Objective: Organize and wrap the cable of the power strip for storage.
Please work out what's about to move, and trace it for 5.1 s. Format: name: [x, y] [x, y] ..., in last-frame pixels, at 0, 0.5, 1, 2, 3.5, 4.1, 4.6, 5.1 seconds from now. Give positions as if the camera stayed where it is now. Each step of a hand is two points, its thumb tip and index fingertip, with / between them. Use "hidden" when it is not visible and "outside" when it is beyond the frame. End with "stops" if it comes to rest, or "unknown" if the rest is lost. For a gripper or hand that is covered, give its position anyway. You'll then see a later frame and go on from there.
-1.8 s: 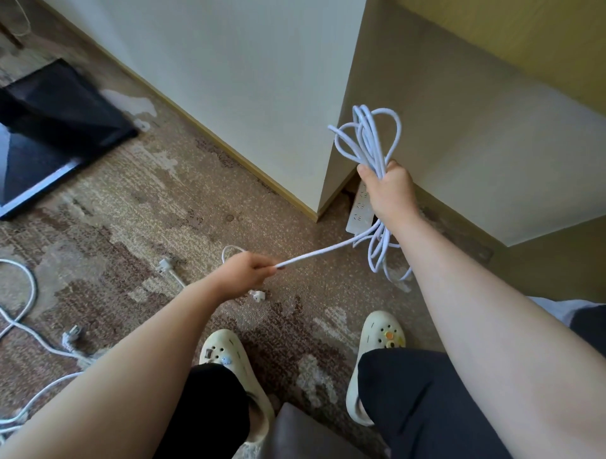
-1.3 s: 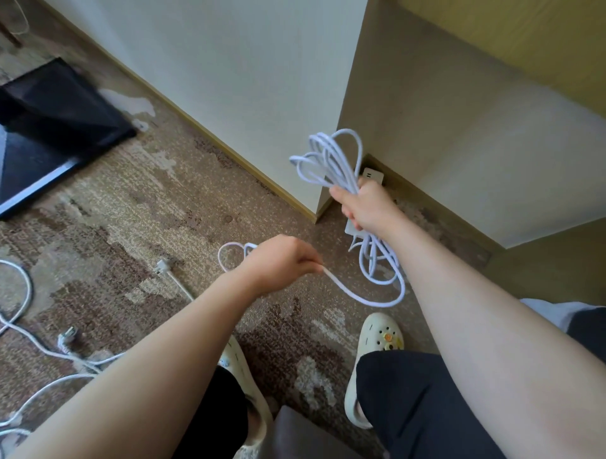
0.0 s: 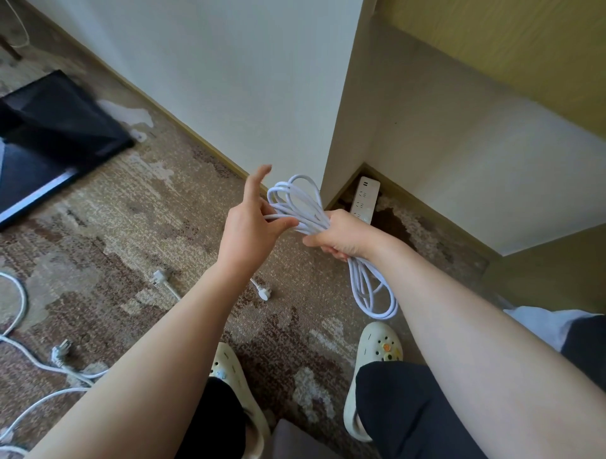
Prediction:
long coiled white cable: [322, 225] [317, 234] [318, 216] [368, 194] [349, 196] [369, 197] [329, 224] [333, 230]
left hand: [297, 222]/[273, 171] [277, 226]/[278, 215] [277, 220]/[268, 189] [232, 216]/[241, 232] [316, 262]/[322, 279] [258, 268]/[261, 276] [334, 258]/[310, 257] [313, 238]/[294, 238]
right hand: [299, 240]/[310, 238] [311, 256]/[317, 251] [314, 228]/[316, 226] [360, 180]/[353, 199] [335, 193]/[339, 205] [358, 197]/[360, 202] [315, 223]/[314, 229] [313, 222]/[325, 250]

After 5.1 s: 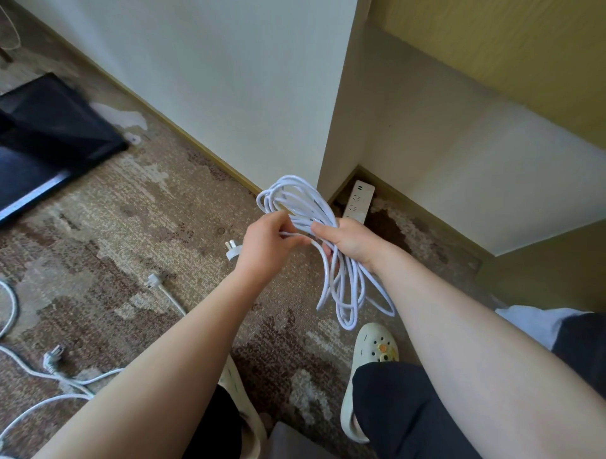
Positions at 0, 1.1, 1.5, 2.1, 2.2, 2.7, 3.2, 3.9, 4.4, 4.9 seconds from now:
long white power strip: [358, 203] [358, 203] [358, 203] [358, 203] [358, 203] [358, 203] [368, 222] [365, 211] [351, 205] [349, 204]
long coiled white cable: [329, 232] [332, 240] [350, 246] [362, 237] [373, 245] [393, 281] [422, 263] [439, 242] [414, 219] [379, 249]
left hand: [309, 240]/[290, 240] [316, 253]/[326, 227] [343, 262]/[339, 257] [340, 218]/[340, 211] [346, 227]/[347, 220] [358, 245]/[368, 240] [361, 239]/[367, 218] [359, 253]/[366, 241] [334, 234]/[348, 223] [335, 235]/[349, 221]
right hand: [309, 224]/[320, 251] [342, 260]/[346, 258] [371, 267]/[373, 263] [373, 247]/[371, 241] [378, 250]/[376, 247] [381, 261]/[380, 277] [416, 246]/[407, 265] [431, 234]/[420, 246] [406, 211]/[398, 221] [373, 251]/[379, 250]

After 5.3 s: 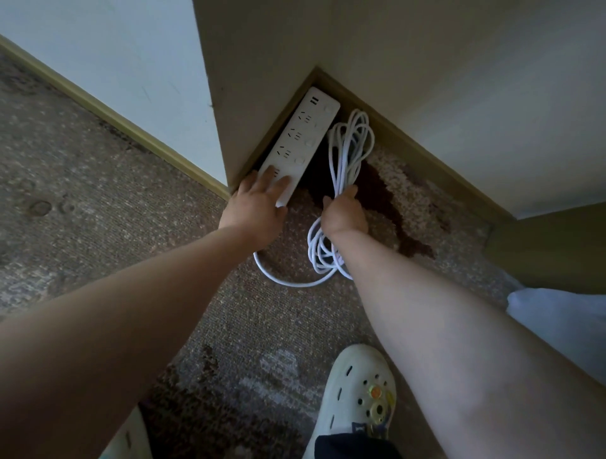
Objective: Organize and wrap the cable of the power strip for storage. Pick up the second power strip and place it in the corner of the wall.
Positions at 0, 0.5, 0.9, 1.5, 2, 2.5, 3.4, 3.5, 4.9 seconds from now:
long coiled white cable: [340, 189] [332, 179] [331, 181] [339, 177] stops
short white cable with plug: [36, 387] [36, 387] [36, 387] [36, 387] [36, 387] [25, 357] outside [0, 145] [189, 44]
left hand: [283, 203]/[286, 172] [253, 215]/[268, 174] [242, 225]/[260, 185] unknown
right hand: [330, 194]/[355, 186] [312, 206]/[334, 174] [321, 186]/[338, 176] unknown

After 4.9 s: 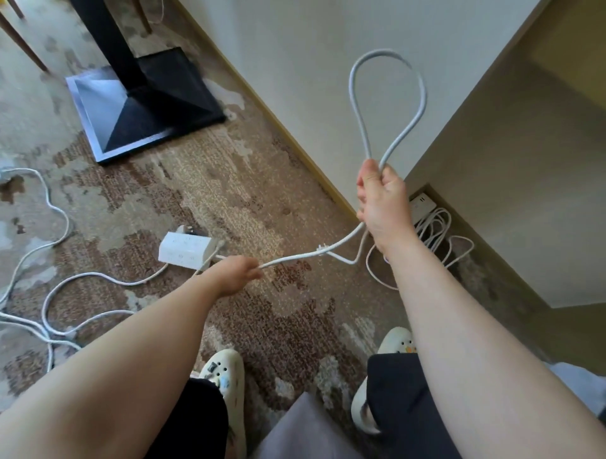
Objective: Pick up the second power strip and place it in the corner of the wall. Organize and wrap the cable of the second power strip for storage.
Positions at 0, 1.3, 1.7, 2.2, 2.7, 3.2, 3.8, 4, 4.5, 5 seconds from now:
wide white power strip: [187, 250] [304, 283] [358, 296] [391, 291] [461, 288] [501, 237] [431, 207] [416, 220] [404, 235] [417, 214]
short white cable with plug: [374, 166] [314, 195] [323, 200] [339, 184] [330, 176] [352, 192] [335, 231] [318, 226] [281, 247] [280, 252]
left hand: [262, 271]/[256, 279] [294, 208]/[293, 194] [329, 215]/[303, 205] [393, 147]/[366, 174] [402, 145]/[385, 174] [435, 187]/[424, 215] [354, 215]/[350, 223] [338, 215]/[334, 225] [331, 236]/[328, 244] [353, 220]/[353, 229]
right hand: [367, 158]/[361, 183] [304, 200]/[307, 230] [327, 204]/[328, 240] [399, 224]/[390, 208] [452, 228]/[436, 231] [488, 238]/[486, 233] [435, 222]/[432, 205] [408, 234]/[406, 220] [393, 240]/[419, 242] [410, 218]/[432, 218]

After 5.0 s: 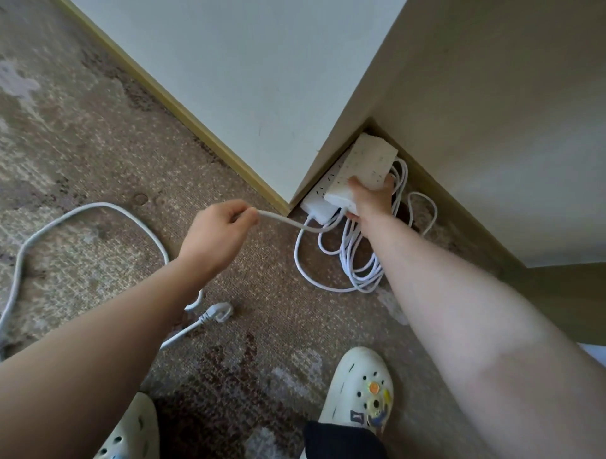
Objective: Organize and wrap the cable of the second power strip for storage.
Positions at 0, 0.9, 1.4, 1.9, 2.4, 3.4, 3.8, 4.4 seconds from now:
short white cable with plug: [170, 251] [207, 251] [180, 259] [167, 201] [86, 156] [107, 27] [168, 96] [215, 118]
left hand: [253, 208]/[257, 226] [246, 221]/[260, 230] [184, 260]/[183, 280] [146, 203]/[156, 223] outside [87, 142]/[140, 138] [167, 166]/[194, 211] [194, 186]/[211, 230]
right hand: [351, 180]/[382, 173] [325, 212]/[310, 198] [284, 186]/[284, 202] [222, 181]/[237, 192] [258, 136]/[268, 162] [266, 78]/[241, 125] [219, 95]/[169, 127] [223, 84]/[182, 132]

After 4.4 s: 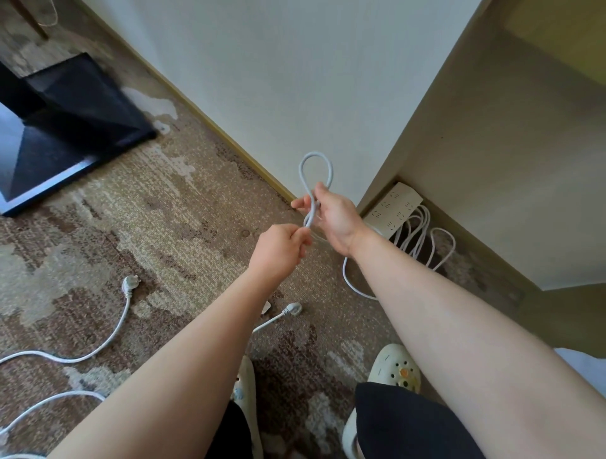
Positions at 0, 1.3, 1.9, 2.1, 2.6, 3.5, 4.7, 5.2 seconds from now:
short white cable with plug: [313, 201] [317, 223] [301, 232] [299, 235] [315, 208] [313, 210] [321, 211] [376, 240]
left hand: [304, 227]/[309, 245] [299, 251]/[296, 260] [294, 244]/[282, 245] [289, 233]/[285, 232] [247, 251]/[248, 266] [300, 234]/[307, 245] [312, 181]/[311, 184] [389, 200]/[382, 211]
right hand: [316, 187]/[301, 207] [307, 210]/[315, 213] [290, 226]/[292, 239] [287, 229]/[290, 241] [304, 211]/[311, 216] [289, 212]/[300, 227] [311, 225]/[321, 229] [372, 262]/[377, 267]

